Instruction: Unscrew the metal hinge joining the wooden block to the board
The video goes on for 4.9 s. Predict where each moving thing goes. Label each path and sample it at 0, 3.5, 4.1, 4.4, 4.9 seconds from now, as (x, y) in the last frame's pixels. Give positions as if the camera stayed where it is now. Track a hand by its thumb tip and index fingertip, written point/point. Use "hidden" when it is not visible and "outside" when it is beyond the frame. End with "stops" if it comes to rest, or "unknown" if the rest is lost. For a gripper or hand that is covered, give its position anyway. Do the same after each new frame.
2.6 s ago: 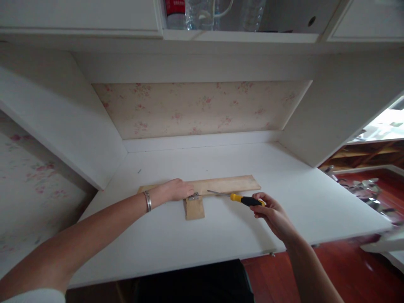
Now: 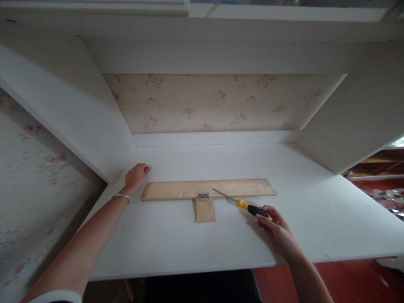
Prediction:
yellow and black screwdriver: (245, 205) (196, 197) (198, 194) (201, 193) (197, 193)
small metal screw: (149, 167) (139, 160) stops
left hand: (150, 168)/(147, 170) (167, 217)/(171, 214) (197, 202)/(197, 204) (197, 201)/(197, 206) (197, 202)/(197, 209)
right hand: (258, 216)/(262, 211) (193, 194)/(189, 201) (209, 186)/(201, 190) (213, 182)/(205, 187) (203, 181)/(197, 188)

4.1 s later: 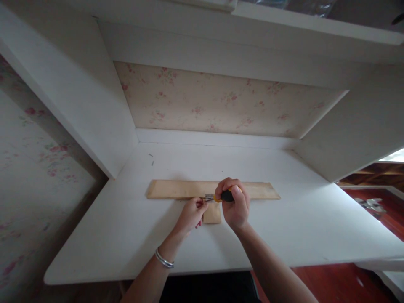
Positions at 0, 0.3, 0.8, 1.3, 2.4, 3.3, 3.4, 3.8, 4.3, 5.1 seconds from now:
yellow and black screwdriver: (222, 196) (226, 195) (220, 195) (215, 184) (213, 181) stops
right hand: (234, 188)/(225, 192) (239, 184)/(230, 189) (227, 183)/(220, 189) (216, 184)/(214, 176) (208, 179)/(213, 168) (212, 177)/(210, 167) (212, 181)/(210, 168) (209, 180)/(217, 171) (210, 178)/(214, 170) (208, 176)/(220, 172)

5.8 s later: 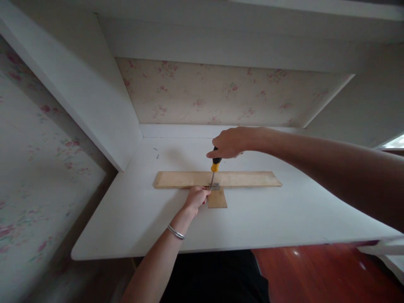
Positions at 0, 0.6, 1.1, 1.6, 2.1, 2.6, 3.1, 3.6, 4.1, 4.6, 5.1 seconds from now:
right hand: (212, 160)/(223, 156) (212, 162)/(222, 158) (215, 162)/(215, 152) (215, 167)/(212, 154) (210, 162)/(224, 162) (217, 164)/(207, 157) (210, 161)/(217, 158) (218, 164)/(210, 157) (211, 160)/(219, 160) (218, 165)/(209, 154) (215, 160)/(217, 160)

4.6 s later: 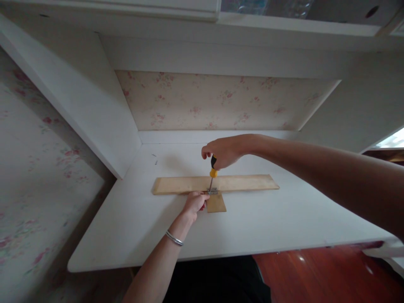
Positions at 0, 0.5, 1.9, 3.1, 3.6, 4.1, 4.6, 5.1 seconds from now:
right hand: (213, 170)/(204, 159) (210, 166)/(213, 165) (214, 166)/(205, 158) (205, 164)/(217, 163) (214, 166)/(209, 162) (209, 170)/(211, 163) (202, 167)/(213, 164) (214, 163)/(209, 164)

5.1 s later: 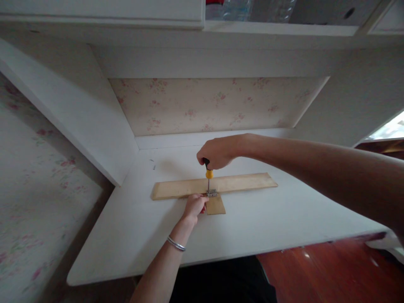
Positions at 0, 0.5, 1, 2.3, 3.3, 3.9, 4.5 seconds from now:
yellow and black screwdriver: (209, 173) (207, 172) (208, 172) (207, 172) (208, 173) (213, 170) (236, 171)
right hand: (210, 166)/(206, 166) (198, 173)/(199, 165) (210, 169)/(204, 167) (201, 170)/(204, 162) (210, 170)/(198, 163) (225, 162)/(213, 169) (250, 168)/(242, 167)

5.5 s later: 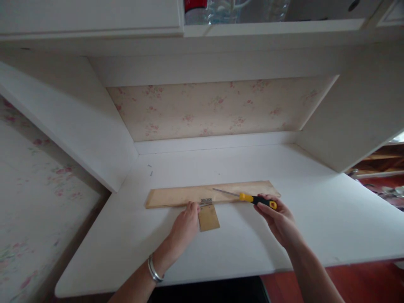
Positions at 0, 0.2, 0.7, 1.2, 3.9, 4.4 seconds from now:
yellow and black screwdriver: (249, 198) (249, 201) (250, 208) (248, 207) (250, 192) (225, 180)
small metal screw: (198, 205) (179, 193) (146, 172) (153, 170) stops
left hand: (194, 212)/(198, 212) (179, 191)/(180, 194) (146, 173)/(145, 174) (143, 167)/(147, 163) (159, 172)/(161, 168) (163, 179)/(164, 176)
right hand: (262, 206)/(266, 199) (262, 209)/(268, 205) (261, 215)/(267, 210) (260, 214)/(264, 208) (254, 182)/(256, 167) (228, 172)/(231, 166)

